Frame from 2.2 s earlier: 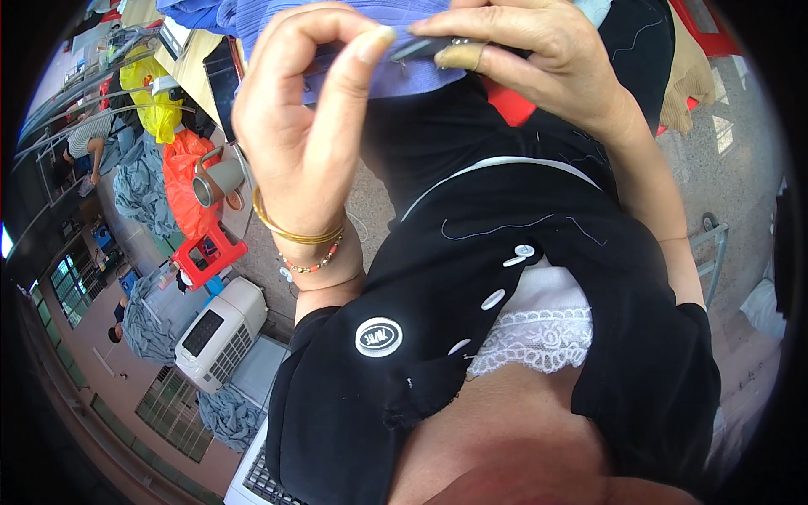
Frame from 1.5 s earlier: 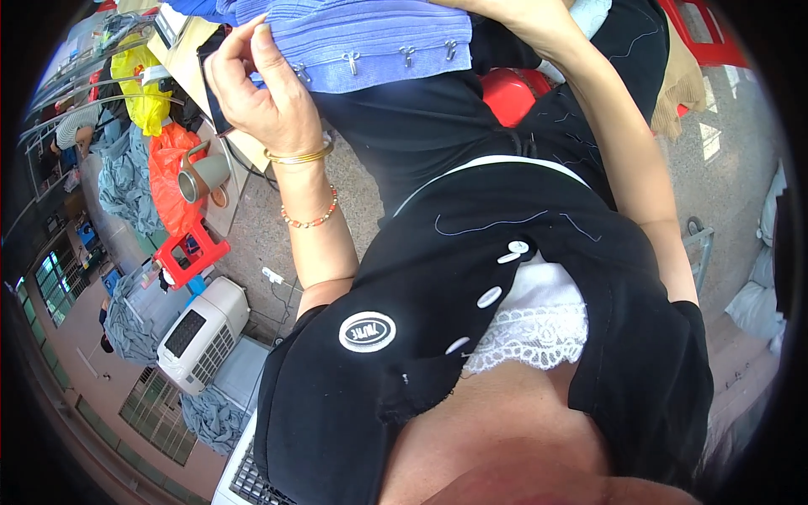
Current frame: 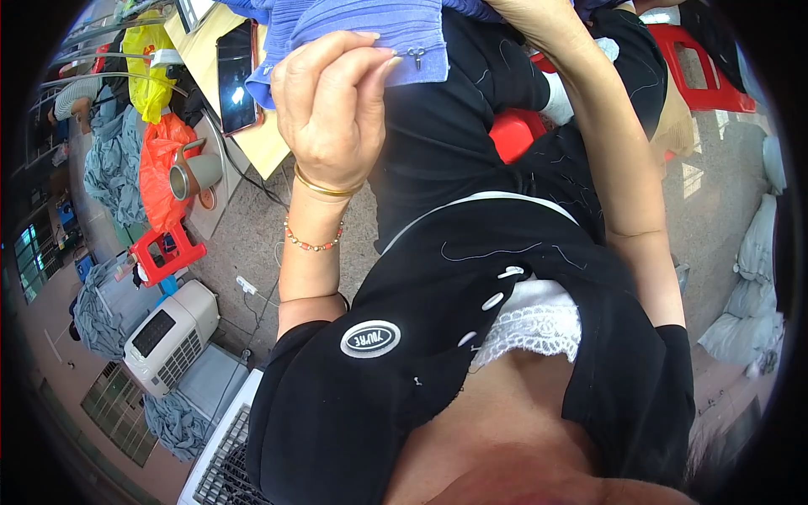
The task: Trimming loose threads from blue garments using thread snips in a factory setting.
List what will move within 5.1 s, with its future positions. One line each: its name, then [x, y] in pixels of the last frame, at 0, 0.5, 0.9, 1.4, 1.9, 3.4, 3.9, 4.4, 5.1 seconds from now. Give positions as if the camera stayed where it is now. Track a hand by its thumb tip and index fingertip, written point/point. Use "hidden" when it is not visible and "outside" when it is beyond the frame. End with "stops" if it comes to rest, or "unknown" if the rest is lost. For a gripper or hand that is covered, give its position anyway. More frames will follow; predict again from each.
blue pleated garment: [360, 23] [359, 33] [350, 31] [342, 42] [356, 1] [505, 14] outside [489, 1] [405, 50]
black thread snips: hidden hidden [442, 49] [465, 38] [543, 26] [650, 19] hidden [709, 36] outside
left hand: [392, 58]/[382, 50] [395, 68]/[385, 61] [400, 69]/[387, 62] [437, 133]/[411, 124] [388, 42]/[378, 24] [396, 34]/outside [407, 15]/outside [483, 48]/[495, 25] [337, 64]/[337, 41]
right hand: outside [471, 23]/outside [462, 67]/[440, 24] [468, 55]/[450, 10] [516, 46]/[513, 2] [619, 34]/[606, 27] unknown

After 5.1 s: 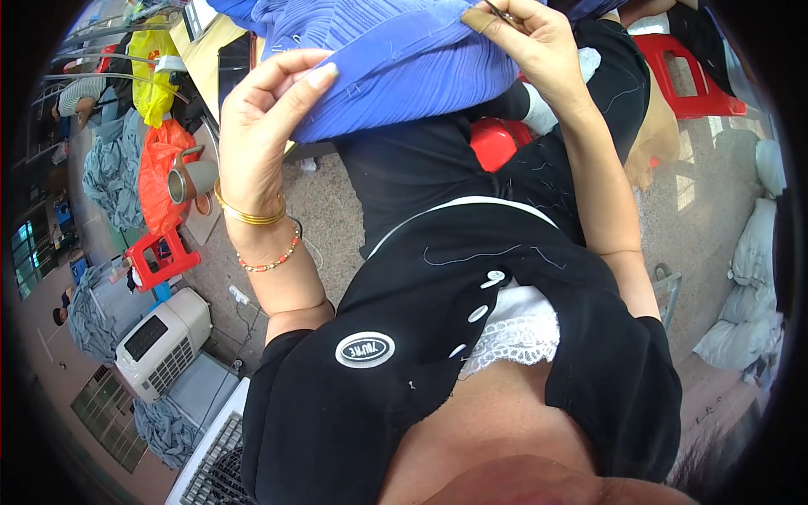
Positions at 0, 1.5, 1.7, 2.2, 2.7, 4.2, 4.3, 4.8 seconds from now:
blue pleated garment: [385, 63] [377, 69] [376, 71] [370, 84] [370, 87] [380, 83] [390, 82] [412, 60]
black thread snips: [500, 13] [435, 50] [434, 47] [435, 65] [416, 74] [438, 56] [454, 40] [466, 78]
left hand: [322, 76]/[324, 55] [329, 55]/[332, 44] [330, 56]/[335, 46] [314, 51]/[327, 37] [324, 51]/[338, 36] [341, 41]/[359, 31] [363, 27]/[381, 25] outside
right hand: [471, 17]/[472, 19] [437, 70]/[416, 24] [437, 65]/[416, 30] [436, 92]/[415, 37] [420, 99]/[396, 44] [429, 84]/[412, 31] [438, 74]/[429, 16] [464, 104]/[453, 52]

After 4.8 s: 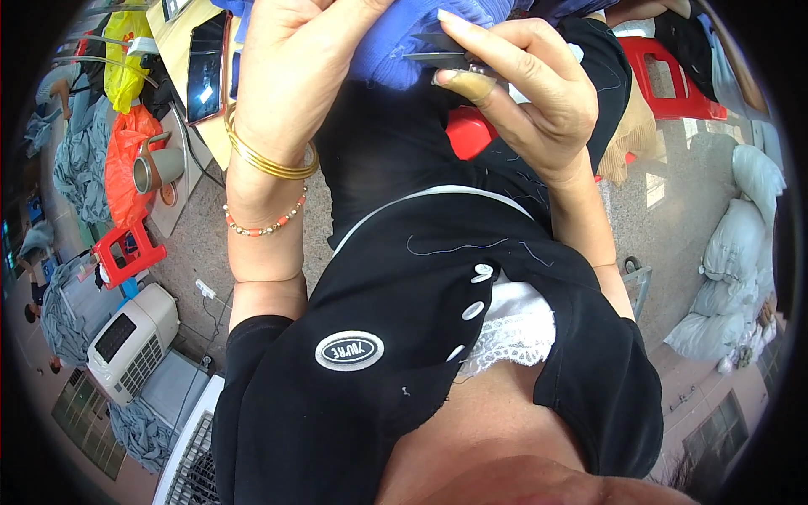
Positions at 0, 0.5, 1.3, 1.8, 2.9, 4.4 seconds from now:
blue pleated garment: [398, 35] [405, 35] [422, 36] [462, 9] outside hidden
black thread snips: [452, 58] [451, 53] [511, 34] [598, 11] [558, 56] [569, 61]
right hand: [448, 86]/[442, 30] [444, 82]/[437, 32] [475, 54]/outside outside [528, 71]/[546, 29] [537, 70]/[557, 34]

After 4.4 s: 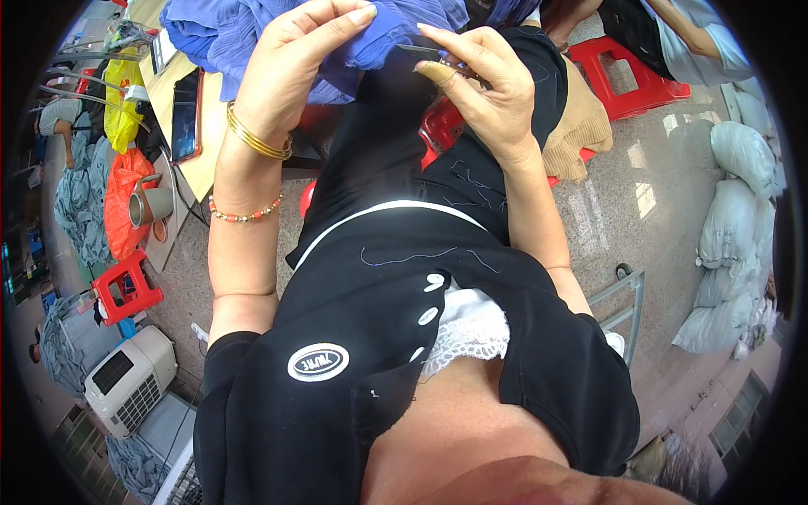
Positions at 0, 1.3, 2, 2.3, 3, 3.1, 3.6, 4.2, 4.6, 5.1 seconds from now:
blue pleated garment: hidden [289, 34] [292, 35] [305, 21] [298, 16] [299, 14] [298, 12] [296, 18] [286, 28] [286, 26]
black thread snips: [442, 54] [465, 28] [477, 31] [470, 36] [453, 49] [444, 58] [443, 53] [441, 54] [448, 53] [455, 35]
right hand: [420, 72]/[419, 34] [433, 37]/[433, 34] [436, 25]/[440, 34] [453, 13]/[455, 25] [439, 61]/[439, 29] [434, 75]/[437, 41] [429, 69]/[436, 38] [433, 71]/[433, 38] [434, 65]/[434, 37] [413, 32]/[424, 38]

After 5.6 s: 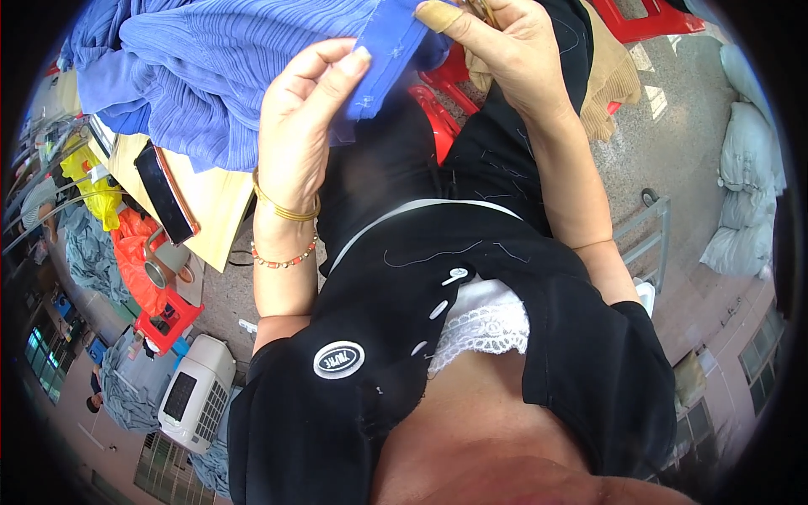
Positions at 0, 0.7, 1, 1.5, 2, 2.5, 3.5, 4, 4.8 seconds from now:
blue pleated garment: [221, 73] [221, 73] [220, 76] [221, 79] [219, 90] [211, 97] [210, 95] [216, 101] [216, 75]
black thread snips: [482, 13] [442, 39] [445, 50] [433, 53] [449, 25] [434, 59] [425, 63] [449, 34] [439, 42]
left hand: [355, 60]/[365, 41] [356, 55]/[368, 35] [363, 54]/[378, 34] [372, 57]/[388, 39] [338, 54]/[351, 35] [336, 55]/[355, 44] [333, 58]/[355, 46] [344, 44]/[367, 29] [350, 62]/[363, 39]
right hand: [420, 9]/[435, 16] [440, 70]/[428, 23] [431, 79]/[420, 35] [436, 79]/[417, 39] [413, 44]/[412, 43] [432, 85]/[406, 31] [424, 87]/[394, 44] [404, 55]/[404, 49] [432, 70]/[415, 21]

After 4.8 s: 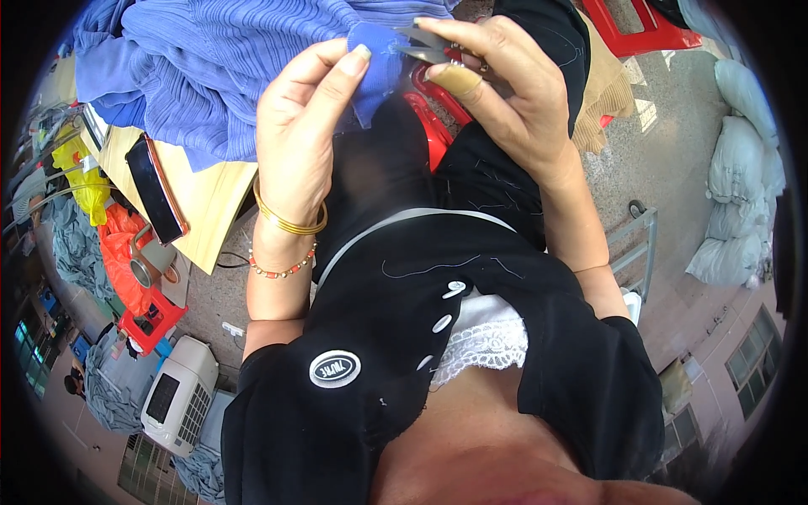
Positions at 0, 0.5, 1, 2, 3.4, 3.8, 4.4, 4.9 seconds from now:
blue pleated garment: [217, 69] [218, 74] [217, 79] [208, 93] [207, 102] [204, 108] [207, 102] [208, 103]
black thread snips: [444, 49] [430, 52] [441, 52] [439, 36] [422, 83] [422, 89] [463, 47] [468, 46]
left hand: [354, 64]/[368, 42] [359, 60]/[368, 38] [361, 56]/[367, 34] [318, 46]/[345, 29] [345, 78]/[362, 71] [344, 80]/[361, 70] [325, 58]/[343, 46] [332, 57]/[348, 46]
right hand: [434, 78]/[423, 27] [428, 79]/[413, 35] [435, 79]/[426, 31] [382, 43]/[374, 40] [425, 106]/[401, 55] [428, 109]/[404, 69] [428, 61]/[426, 60] [390, 49]/[392, 47]

